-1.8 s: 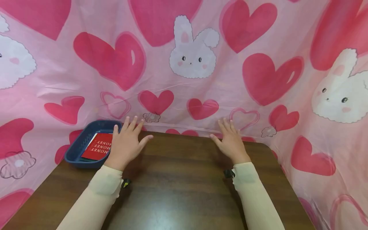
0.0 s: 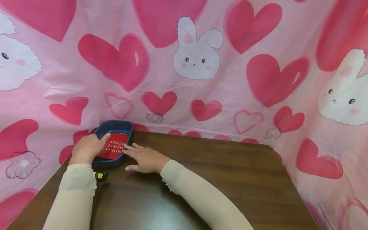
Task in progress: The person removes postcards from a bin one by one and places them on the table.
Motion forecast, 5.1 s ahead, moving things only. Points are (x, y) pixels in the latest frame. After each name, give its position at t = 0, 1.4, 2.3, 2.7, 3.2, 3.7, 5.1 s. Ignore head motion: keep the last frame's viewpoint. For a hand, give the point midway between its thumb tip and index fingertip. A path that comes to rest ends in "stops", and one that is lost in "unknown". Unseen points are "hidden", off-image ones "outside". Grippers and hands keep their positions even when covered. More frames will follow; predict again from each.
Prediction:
dark blue plastic bin: (111, 144) (178, 150) stops
red MONEY postcard: (113, 146) (179, 152) (179, 153) (177, 153) (174, 153) (175, 153) (209, 138)
left hand: (100, 139) (161, 150) stops
right hand: (121, 162) (189, 153) (185, 145) (178, 148) (175, 148) (176, 149) (214, 132)

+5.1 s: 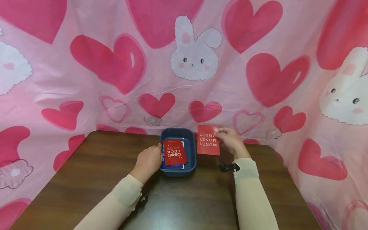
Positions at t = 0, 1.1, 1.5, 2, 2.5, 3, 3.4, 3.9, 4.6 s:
red MONEY postcard: (208, 140) (206, 156) (205, 156) (206, 156) (205, 154) stops
right hand: (214, 133) (212, 151) (212, 151) (213, 151) (213, 148) (211, 140) (182, 135) (172, 145) (173, 148)

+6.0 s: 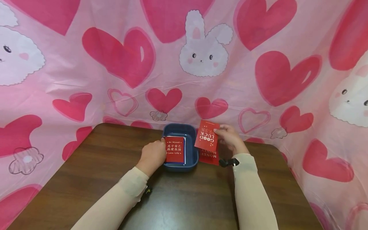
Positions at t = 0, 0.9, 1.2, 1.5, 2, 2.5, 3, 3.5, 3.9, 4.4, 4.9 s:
red GOOD LUCK postcard: (207, 136) (212, 152) (212, 152) (211, 152) (212, 153) (212, 151) (209, 152) stops
red Love Life postcard with Chinese text: (174, 149) (174, 149) (174, 149) (174, 149) (174, 149) (174, 149) (174, 149) (174, 149) (174, 151) (176, 150) (182, 139)
right hand: (214, 130) (219, 145) (220, 147) (219, 147) (218, 146) (216, 142) (206, 133) (180, 135) (175, 144) (178, 144) (183, 133)

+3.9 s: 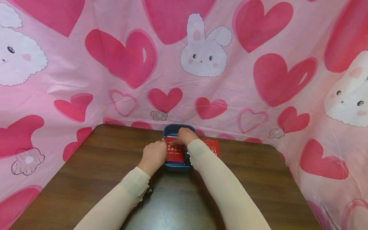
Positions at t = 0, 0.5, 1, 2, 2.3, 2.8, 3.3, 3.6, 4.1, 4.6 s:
red Love Life postcard with Chinese text: (175, 150) (177, 150) (183, 139) (217, 146) (217, 148) (215, 151) stops
right hand: (175, 144) (178, 143) (184, 133) (221, 141) (220, 145) (219, 149) (219, 150) (219, 148) (219, 144) (219, 144)

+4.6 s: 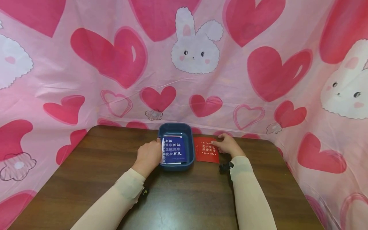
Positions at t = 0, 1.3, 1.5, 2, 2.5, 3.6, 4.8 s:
blue postcard with four lines of Chinese text: (174, 149) (174, 149) (174, 149) (173, 149) (173, 150) (197, 132) (210, 149)
right hand: (216, 141) (181, 128) (175, 131) (172, 138) (175, 140) (206, 125) (218, 141)

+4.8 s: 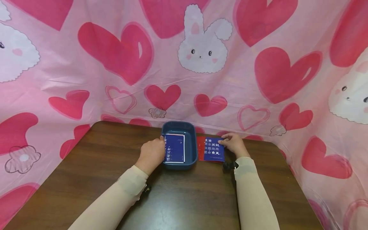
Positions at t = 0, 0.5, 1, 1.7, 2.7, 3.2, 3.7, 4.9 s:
blue postcard with two lines of Chinese text: (174, 148) (174, 148) (174, 148) (174, 148) (174, 148) (174, 148) (174, 148) (179, 143)
right hand: (221, 141) (221, 142) (221, 142) (220, 143) (216, 133) (192, 129) (175, 134) (181, 132)

